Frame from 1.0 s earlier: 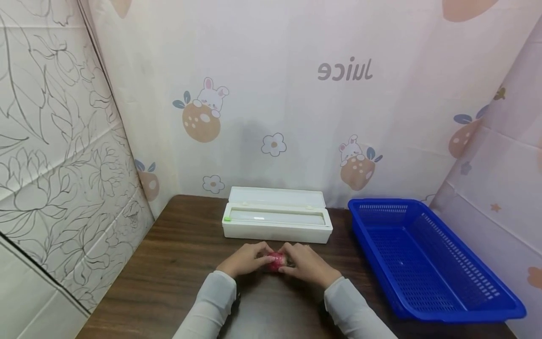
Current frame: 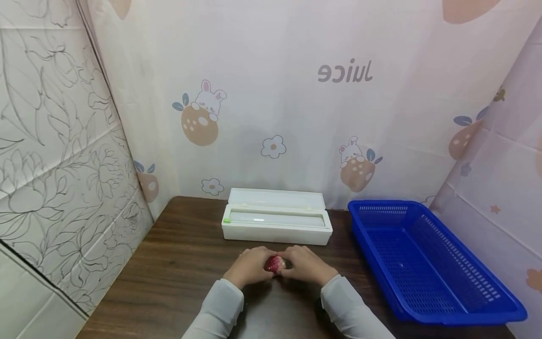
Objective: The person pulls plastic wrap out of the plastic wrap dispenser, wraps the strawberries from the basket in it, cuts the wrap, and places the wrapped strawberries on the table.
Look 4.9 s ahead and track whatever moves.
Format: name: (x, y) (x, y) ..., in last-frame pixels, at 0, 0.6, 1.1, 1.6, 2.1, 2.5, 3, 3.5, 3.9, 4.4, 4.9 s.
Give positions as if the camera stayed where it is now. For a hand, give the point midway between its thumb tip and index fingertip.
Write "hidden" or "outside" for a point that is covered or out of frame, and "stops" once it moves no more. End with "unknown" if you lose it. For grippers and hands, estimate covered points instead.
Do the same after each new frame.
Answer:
red strawberry in plastic wrap: (276, 265) (276, 263) (277, 260) (277, 250) (279, 241) (279, 234) stops
left hand: (284, 265) (286, 265) (290, 262) (288, 250) (291, 242) (290, 234) (290, 232) (288, 231) stops
right hand: (285, 265) (287, 264) (291, 261) (298, 250) (302, 240) (301, 237) (296, 235) (293, 236) (290, 234) (287, 253) (294, 238)

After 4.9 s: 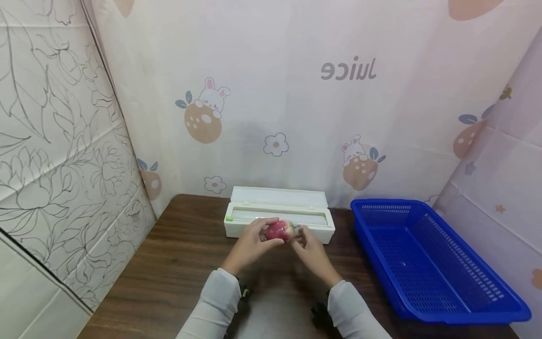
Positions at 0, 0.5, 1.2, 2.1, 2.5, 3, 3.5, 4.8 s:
left hand: (289, 232) (290, 235) (293, 236) (295, 236) (291, 233) (283, 233) (280, 223) (282, 233)
right hand: (296, 236) (304, 231) (298, 232) (292, 240) (296, 233) (299, 228) (301, 223) (298, 231)

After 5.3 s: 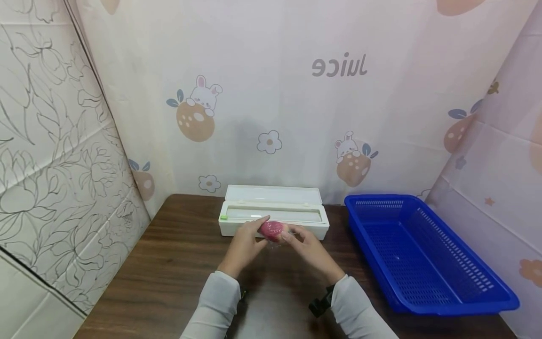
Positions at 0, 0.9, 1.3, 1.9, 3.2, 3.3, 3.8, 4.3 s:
left hand: (277, 229) (287, 236) (285, 239) (283, 242) (281, 229) stops
right hand: (290, 230) (282, 232) (279, 238) (282, 241) (292, 235) stops

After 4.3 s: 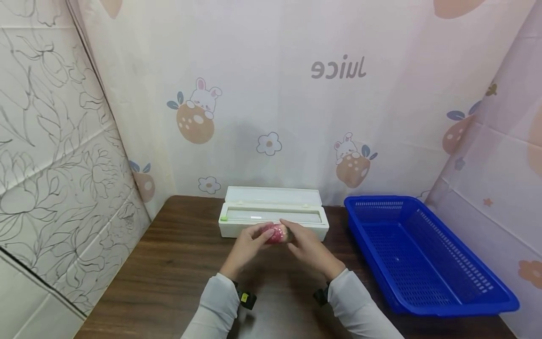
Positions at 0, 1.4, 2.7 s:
red strawberry in plastic wrap: (275, 234) (278, 247) (278, 270)
left hand: (281, 228) (283, 250) (282, 271)
right hand: (291, 233) (292, 247) (291, 272)

